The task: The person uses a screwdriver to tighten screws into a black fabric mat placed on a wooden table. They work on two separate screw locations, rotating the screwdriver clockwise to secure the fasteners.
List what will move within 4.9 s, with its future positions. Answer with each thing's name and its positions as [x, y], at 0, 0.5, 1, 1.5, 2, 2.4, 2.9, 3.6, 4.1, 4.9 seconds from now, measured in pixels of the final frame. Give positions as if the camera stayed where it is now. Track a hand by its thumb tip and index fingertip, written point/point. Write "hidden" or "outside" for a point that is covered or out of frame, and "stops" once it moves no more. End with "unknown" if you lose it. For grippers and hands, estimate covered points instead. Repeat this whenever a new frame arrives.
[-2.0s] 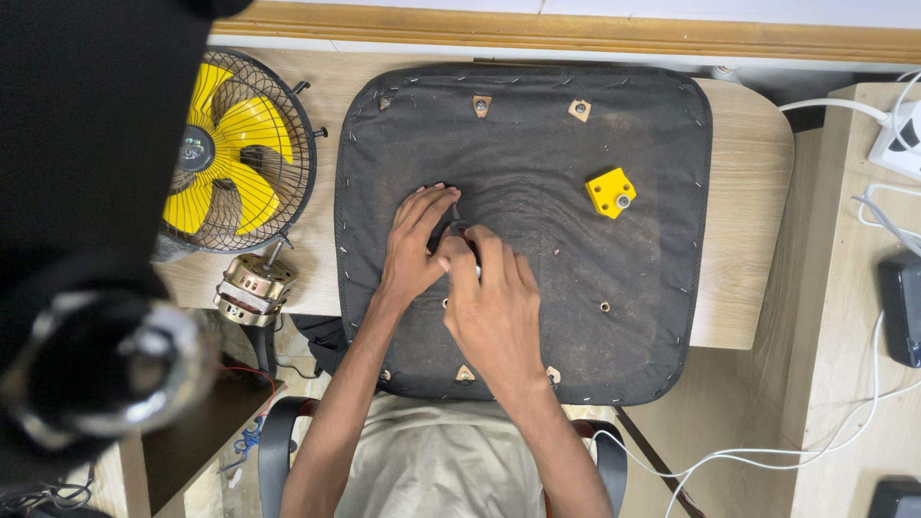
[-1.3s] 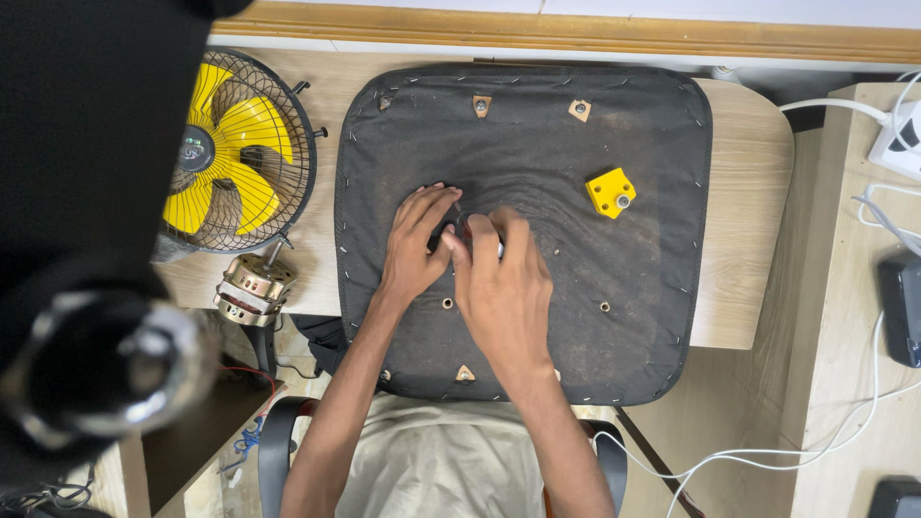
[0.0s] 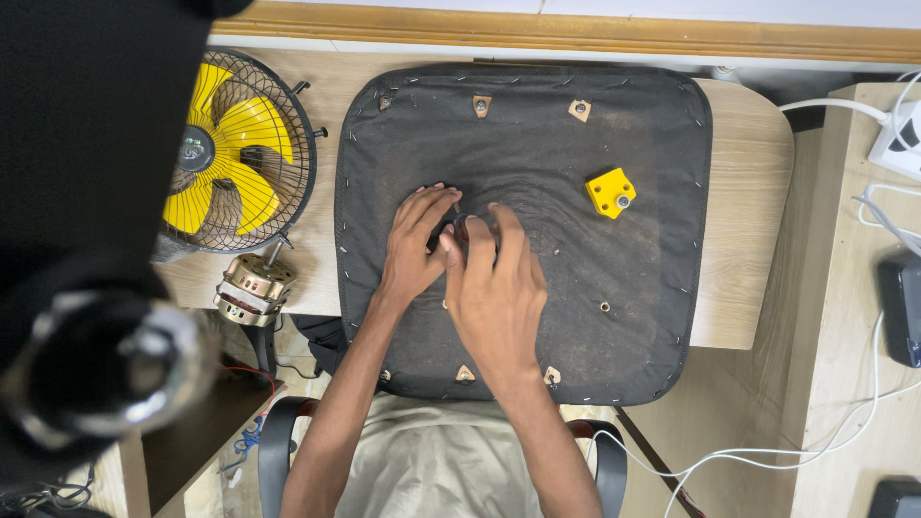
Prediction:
right hand: [449, 241]/[471, 226] [447, 254]/[463, 235] [452, 254]/[465, 238] [449, 262]/[453, 243] [465, 249]/[480, 230] [464, 252]/[473, 230] [453, 244]/[478, 232] [450, 252]/[458, 229] [442, 245]/[471, 230] [455, 247]/[483, 231]

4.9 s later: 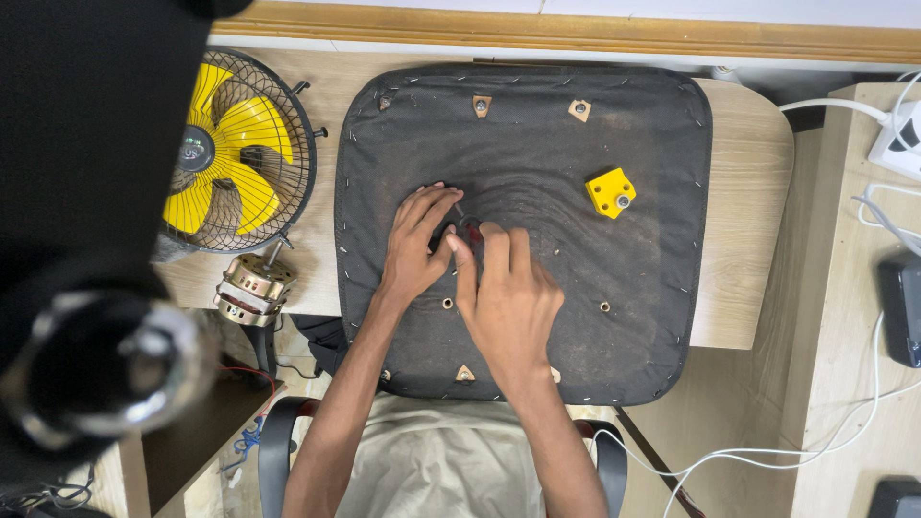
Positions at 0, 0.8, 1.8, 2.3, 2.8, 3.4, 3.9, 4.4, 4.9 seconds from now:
right hand: [456, 247]/[484, 230] [445, 252]/[475, 235] [436, 242]/[462, 227] [445, 246]/[467, 227] [446, 245]/[458, 227] [450, 248]/[471, 231] [445, 237]/[465, 228] [447, 243]/[476, 233] [440, 247]/[464, 229]

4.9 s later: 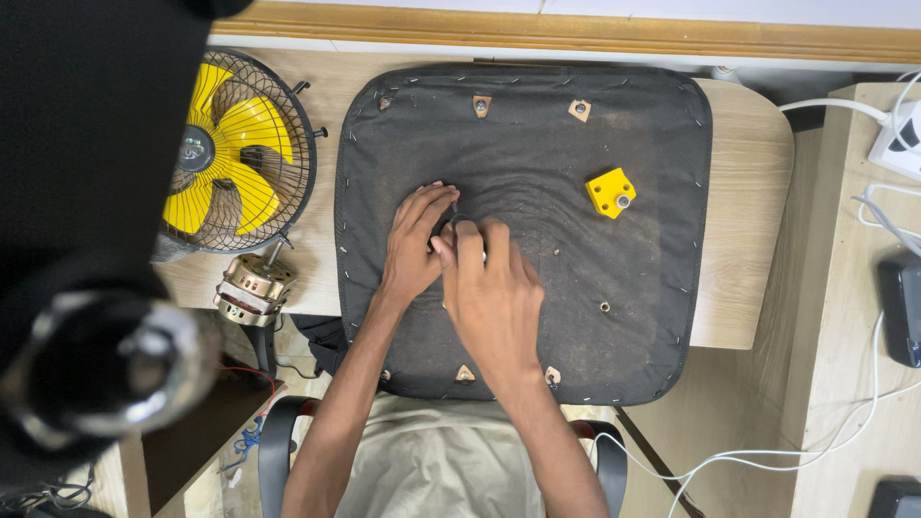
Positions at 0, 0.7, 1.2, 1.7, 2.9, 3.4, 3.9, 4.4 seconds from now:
right hand: [440, 247]/[464, 229] [464, 263]/[464, 232] [444, 257]/[456, 239] [455, 251]/[469, 232] [452, 259]/[455, 236] [441, 255]/[451, 236] [425, 249]/[450, 236] [437, 240]/[473, 232]

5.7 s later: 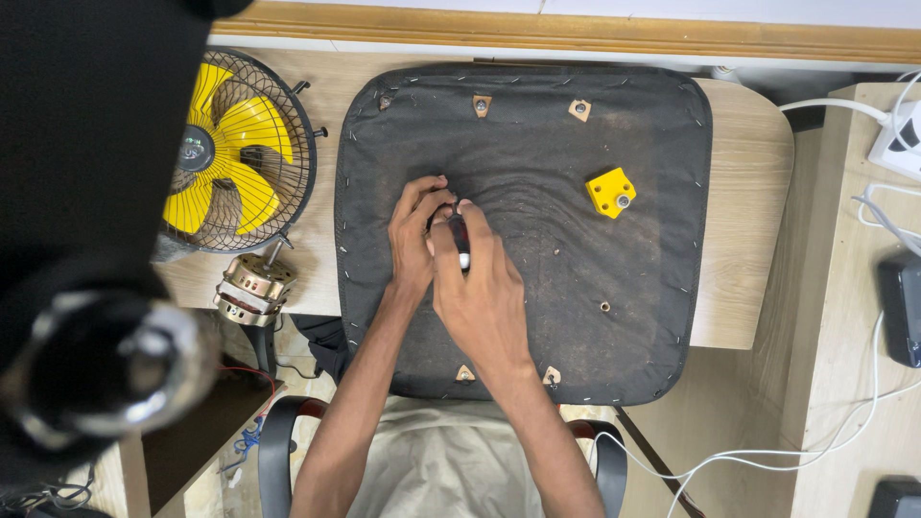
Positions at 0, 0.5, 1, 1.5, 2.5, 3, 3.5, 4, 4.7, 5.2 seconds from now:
right hand: [437, 248]/[442, 218] [456, 269]/[444, 224] [458, 258]/[451, 221] [456, 260]/[447, 223] [450, 252]/[458, 225] [448, 247]/[458, 225] [441, 254]/[455, 233] [442, 251]/[460, 229] [446, 253]/[455, 232] [449, 252]/[462, 229]

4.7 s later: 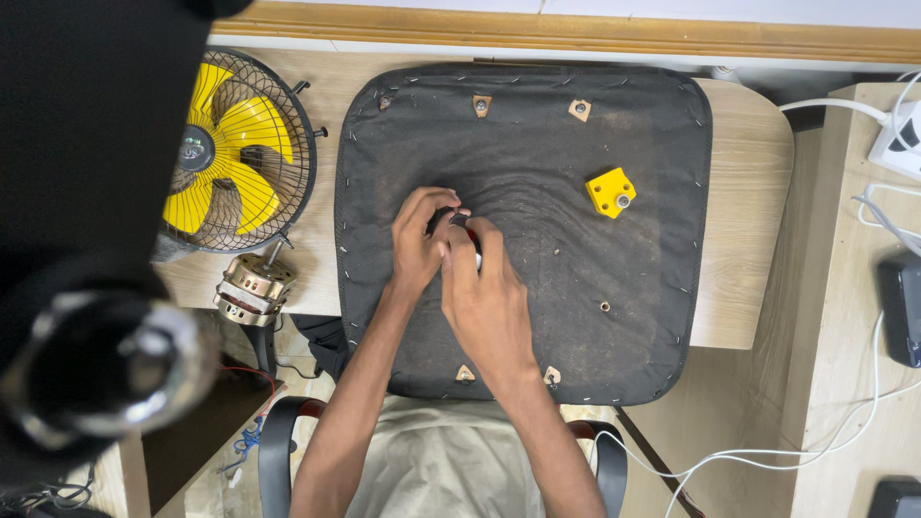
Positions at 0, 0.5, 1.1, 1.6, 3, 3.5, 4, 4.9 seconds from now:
black and red screwdriver with silver cap: [472, 245] [475, 246] [457, 242] [454, 245] [470, 247] [447, 250] [454, 245] [455, 248]
right hand: [445, 253]/[455, 233] [449, 252]/[462, 230] [437, 253]/[454, 225] [440, 253]/[457, 229] [442, 252]/[455, 236] [434, 255]/[450, 233] [434, 257]/[446, 232] [449, 273]/[440, 236]

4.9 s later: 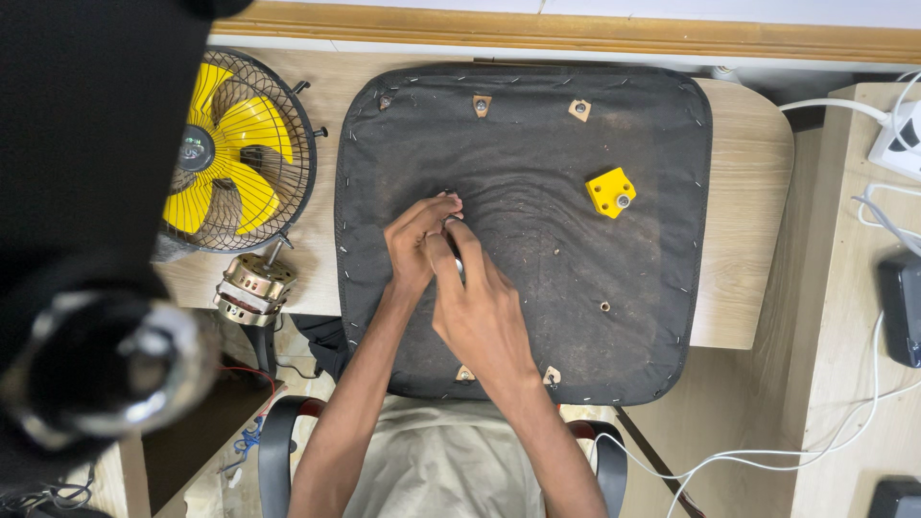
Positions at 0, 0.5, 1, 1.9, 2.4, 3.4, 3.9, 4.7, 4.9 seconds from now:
black and red screwdriver with silver cap: [455, 249] [454, 245] [457, 235] [458, 227] hidden hidden [449, 230] [448, 226] [441, 224]
right hand: [449, 274]/[440, 237] [447, 252]/[462, 229] [448, 243]/[463, 221] [434, 217]/[471, 220] [432, 219]/[457, 224] [437, 230]/[456, 222] [441, 234]/[453, 210] [455, 235]/[445, 195] [444, 225]/[444, 197]

